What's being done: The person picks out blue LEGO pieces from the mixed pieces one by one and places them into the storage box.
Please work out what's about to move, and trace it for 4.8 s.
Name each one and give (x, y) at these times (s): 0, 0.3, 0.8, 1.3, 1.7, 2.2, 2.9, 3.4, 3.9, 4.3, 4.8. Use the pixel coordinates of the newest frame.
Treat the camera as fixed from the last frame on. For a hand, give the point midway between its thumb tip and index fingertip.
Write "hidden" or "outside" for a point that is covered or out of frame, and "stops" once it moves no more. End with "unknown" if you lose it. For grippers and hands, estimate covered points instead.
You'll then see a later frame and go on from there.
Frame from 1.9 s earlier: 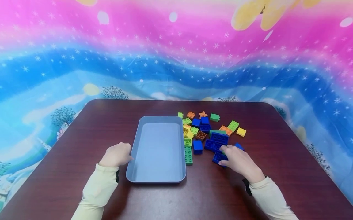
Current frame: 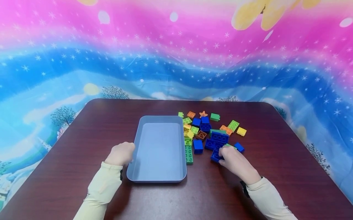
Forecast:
medium blue rectangular brick: (218, 157) (215, 156) (212, 154) (208, 150) (203, 149) (199, 150) (190, 153) (184, 155) (179, 157) (175, 160) (168, 164)
right hand: (222, 160) (221, 161) (217, 158) (211, 156) (207, 155) (202, 156) (193, 157) (187, 159) (182, 162) (179, 164) (172, 168)

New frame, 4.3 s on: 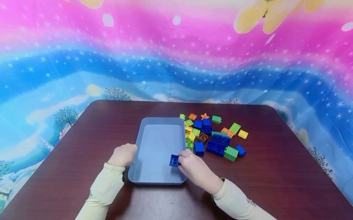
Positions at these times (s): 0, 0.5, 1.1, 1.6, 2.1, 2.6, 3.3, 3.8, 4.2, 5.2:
medium blue rectangular brick: (176, 161) (170, 166) (162, 169) (161, 175) stops
right hand: (180, 166) (173, 170) (165, 174) (165, 178) (167, 178) (167, 176) (180, 160) (193, 150) (205, 142) (228, 138)

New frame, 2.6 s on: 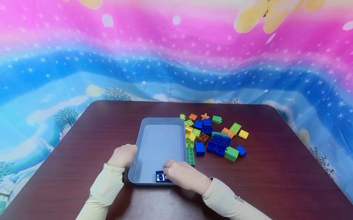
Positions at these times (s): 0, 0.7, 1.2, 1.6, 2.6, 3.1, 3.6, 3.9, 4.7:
right hand: (167, 176) (180, 161) (193, 150) (206, 143) (228, 138) (226, 140) (225, 141) (225, 141) (223, 138)

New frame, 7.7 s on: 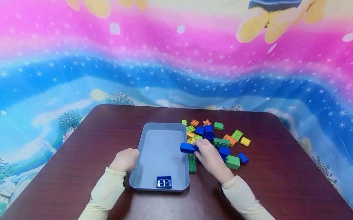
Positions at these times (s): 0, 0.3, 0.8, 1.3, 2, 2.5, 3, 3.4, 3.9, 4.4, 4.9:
long blue brick: (190, 149) (186, 150) (182, 153) (178, 157) (173, 162) (170, 166) (167, 169) stops
right hand: (195, 150) (192, 152) (187, 155) (183, 158) (178, 163) (175, 166) (174, 169) (172, 173) (173, 170) (185, 159) (197, 154)

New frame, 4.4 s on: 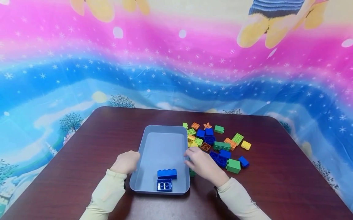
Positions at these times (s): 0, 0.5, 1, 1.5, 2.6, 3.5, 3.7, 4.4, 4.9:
tall blue square brick: (202, 157) (202, 157) (202, 157) (201, 157) (201, 155) (194, 150) (191, 149) (184, 150) (181, 151)
right hand: (186, 161) (197, 157) (201, 157) (200, 159) (201, 155) (195, 151) (192, 151) (185, 152) (182, 154)

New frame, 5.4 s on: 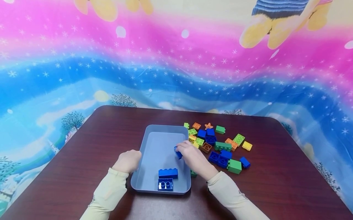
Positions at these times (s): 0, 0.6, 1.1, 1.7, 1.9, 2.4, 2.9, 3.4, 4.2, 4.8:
tall blue square brick: (179, 153) (175, 156) (172, 159) (168, 163) stops
right hand: (179, 155) (176, 158) (172, 162) (170, 165) (169, 166) (172, 167) (184, 155) (196, 152) (210, 154) (212, 157)

